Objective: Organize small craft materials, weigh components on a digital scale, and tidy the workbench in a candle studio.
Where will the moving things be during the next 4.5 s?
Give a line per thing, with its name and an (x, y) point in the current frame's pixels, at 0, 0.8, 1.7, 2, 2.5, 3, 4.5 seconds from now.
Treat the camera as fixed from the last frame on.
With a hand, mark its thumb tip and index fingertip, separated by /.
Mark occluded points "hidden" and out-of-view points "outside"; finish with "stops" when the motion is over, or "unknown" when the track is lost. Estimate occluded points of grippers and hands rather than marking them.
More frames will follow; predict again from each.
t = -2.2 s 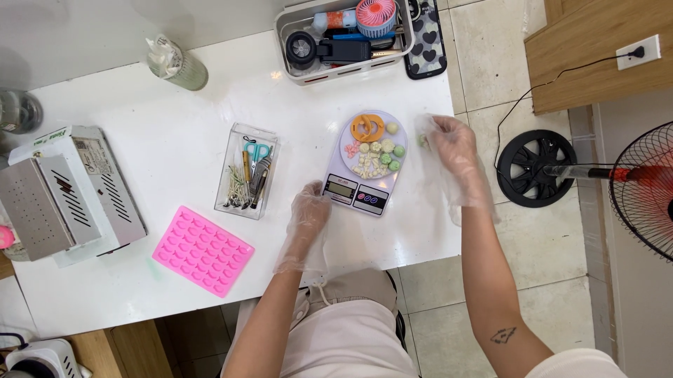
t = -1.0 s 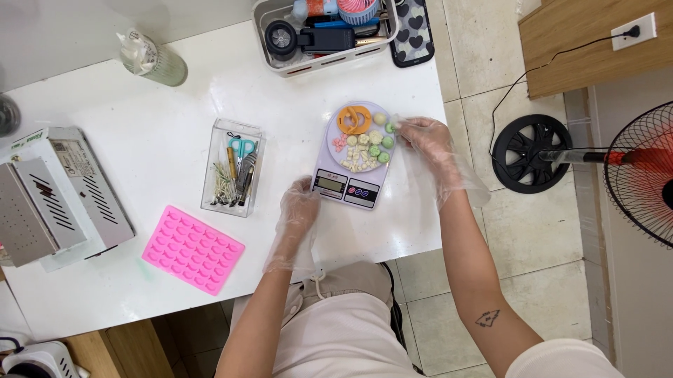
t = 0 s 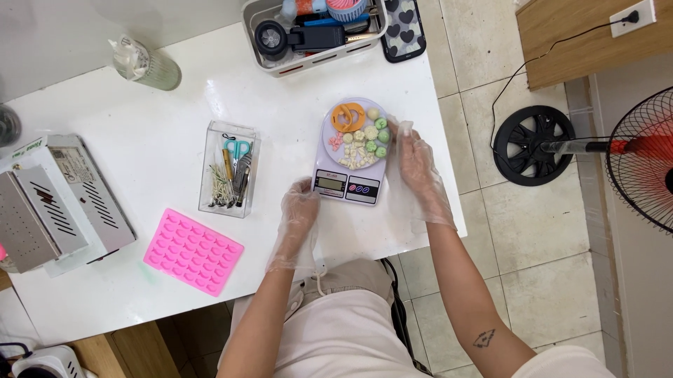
lavender digital scale: (352, 152) (356, 123) (334, 136) stops
clear plastic box of tools: (229, 169) (229, 169) (229, 169) (236, 179) (285, 144) (278, 134) (283, 133)
pink silicone mold: (193, 252) (193, 252) (193, 252) (193, 252) (193, 252) (193, 252) (179, 248)
left hand: (315, 192)/(312, 181) (332, 180)/(326, 168) (285, 202)/(283, 186) (219, 214)/(198, 193) (265, 180)/(255, 159) (272, 176)/(260, 149) (188, 235)/(183, 216)
right hand: (403, 129)/(392, 124) (420, 90)/(397, 92) (412, 123)/(411, 114) (324, 219)/(328, 204) (333, 235)/(351, 220) (349, 188)/(374, 179) (371, 191)/(388, 184)

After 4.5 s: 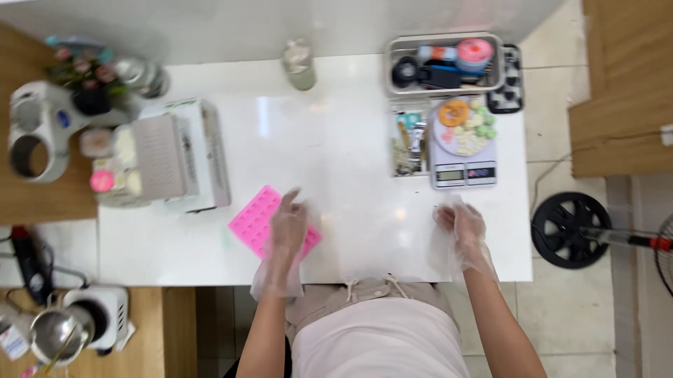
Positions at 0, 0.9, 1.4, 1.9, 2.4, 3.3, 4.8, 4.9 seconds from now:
pink silicone mold: (269, 226) (331, 241) (381, 238) (365, 241) stops
green candle jar with white topping: (299, 65) (299, 65) (299, 65) (299, 65) (289, 64) (303, 224) (292, 231) (292, 231)
white device with perforated metal plate: (177, 156) (177, 156) (177, 156) (177, 156) (177, 156) (177, 156) (189, 272) (187, 272)
left hand: (305, 206)/(297, 192) (311, 243)/(296, 232) (347, 251)/(339, 245) (229, 264)/(225, 265) (175, 256)/(182, 259) (154, 195)/(174, 197) (190, 285)/(236, 265) (186, 291)/(235, 266)
right hand: (454, 205)/(463, 205) (357, 234)/(368, 227) (409, 210)/(431, 196) (293, 105)/(323, 61) (269, 75)/(299, 39) (290, 242)/(323, 204) (148, 236)/(179, 232) (144, 247)/(176, 243)

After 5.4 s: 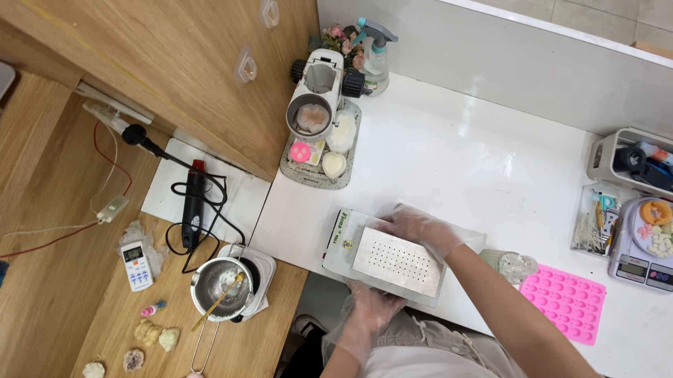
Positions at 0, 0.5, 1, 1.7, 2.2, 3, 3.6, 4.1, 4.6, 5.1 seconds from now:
white microscope stand with gray base: (319, 121) (319, 121) (330, 123) (401, 148) (514, 159) (525, 140) (526, 137) (502, 135) (484, 138) (489, 134)
left hand: (343, 274)/(389, 273) (304, 147)/(278, 128) (314, 101)/(315, 95) (399, 125)/(400, 137) (530, 142)/(517, 149) (545, 123)/(528, 129) (543, 120)/(527, 136) (525, 112)/(502, 133) (496, 135)/(492, 129) (500, 122)/(489, 100)
right hand: (372, 223)/(376, 221) (339, 109)/(337, 126) (330, 110)/(329, 127) (422, 143)/(414, 148) (555, 160)/(541, 162) (581, 137)/(559, 146) (577, 139)/(552, 150) (590, 284)/(577, 285) (590, 272)/(575, 273) (585, 259)/(573, 263)

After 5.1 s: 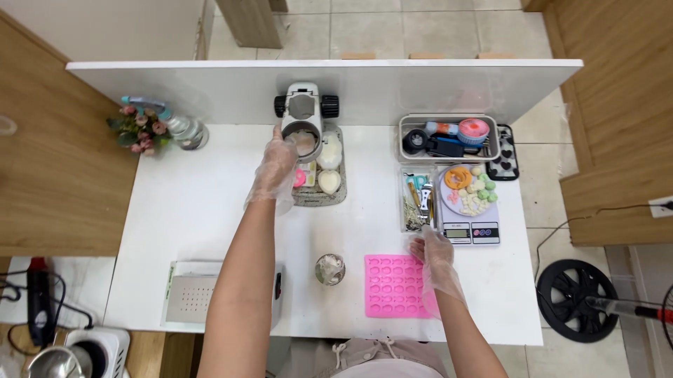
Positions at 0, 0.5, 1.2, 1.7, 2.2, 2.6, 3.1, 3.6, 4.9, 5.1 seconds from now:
clear plastic box of tools: (419, 201) (420, 201) (410, 197) (411, 202) (385, 198) (371, 168) (369, 151) stops
white microscope stand with gray base: (311, 145) (315, 145) (329, 144) (332, 146) (322, 141) (322, 144) (319, 144) stops
left hand: (291, 138)/(279, 121) (302, 139)/(291, 113) (315, 135)/(305, 118) (318, 138)/(303, 120) (310, 131)/(300, 115) (307, 134)/(298, 119) (306, 131)/(295, 120) (306, 132)/(291, 118) (309, 131)/(298, 118) (309, 129)/(298, 118)
right hand: (425, 226)/(424, 232) (431, 225)/(432, 234) (428, 225)/(421, 232) (422, 232)/(416, 238) (395, 227)/(390, 233) (376, 198)/(369, 205) (372, 180)/(367, 185) (389, 172)/(384, 189) (413, 163)/(411, 174) (448, 216)/(459, 218)

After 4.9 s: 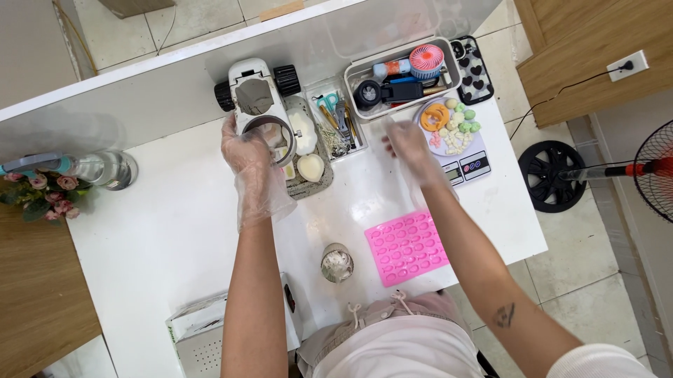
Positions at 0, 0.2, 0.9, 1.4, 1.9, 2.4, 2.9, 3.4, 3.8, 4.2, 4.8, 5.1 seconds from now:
lavender digital scale: (452, 141) (452, 141) (426, 151) (422, 149) (427, 148) (410, 156) (405, 157) (413, 163) (418, 162) (416, 153) (407, 152) (412, 146)
white microscope stand with gray base: (270, 131) (268, 132) (252, 137) (255, 135) (258, 136) (263, 136) (277, 131) stops
left hand: (259, 126)/(238, 112) (257, 123)/(239, 113) (234, 130)/(223, 121) (235, 127)/(224, 118) (240, 127)/(229, 117) (245, 129)/(235, 120) (254, 154)/(210, 149) (396, 193)/(393, 195) (396, 186)/(395, 177) (379, 171)/(371, 163) (362, 173)/(364, 168) (373, 185)/(372, 181)
right hand: (388, 126)/(388, 137) (438, 171)/(448, 168) (451, 167)/(461, 174) (443, 175)/(453, 178) (451, 174)/(456, 178) (423, 184)/(432, 190) (427, 178)/(426, 183) (463, 138)/(465, 132) (463, 127)/(460, 134) (466, 124)/(463, 140) (459, 131)/(457, 147) (456, 134)/(453, 152)

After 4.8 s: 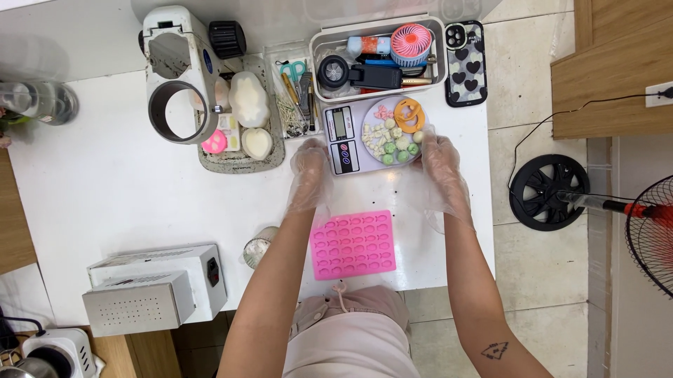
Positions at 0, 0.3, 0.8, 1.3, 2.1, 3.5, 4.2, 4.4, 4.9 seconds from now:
clear plastic box of tools: (294, 92) (294, 92) (294, 92) (294, 92) (294, 92) (373, 231) (408, 223) (389, 231) (389, 231)
white microscope stand with gray base: (205, 92) (205, 92) (205, 92) (205, 92) (205, 92) (144, 101) (162, 114) stops
left hand: (319, 149)/(324, 143) (325, 166)/(328, 160) (283, 224)/(275, 208) outside (90, 119)/(80, 90) (108, 101)/(98, 92) (285, 130)/(279, 102) (310, 137)/(307, 110) (313, 138)/(314, 109)
right hand: (426, 127)/(425, 142) (423, 129)/(420, 146) (439, 147)/(427, 156) (403, 176)/(415, 179) (269, 179)/(285, 179) (403, 252)/(388, 259) (430, 255)/(419, 275) (464, 222)/(460, 237) (415, 122)/(421, 130)

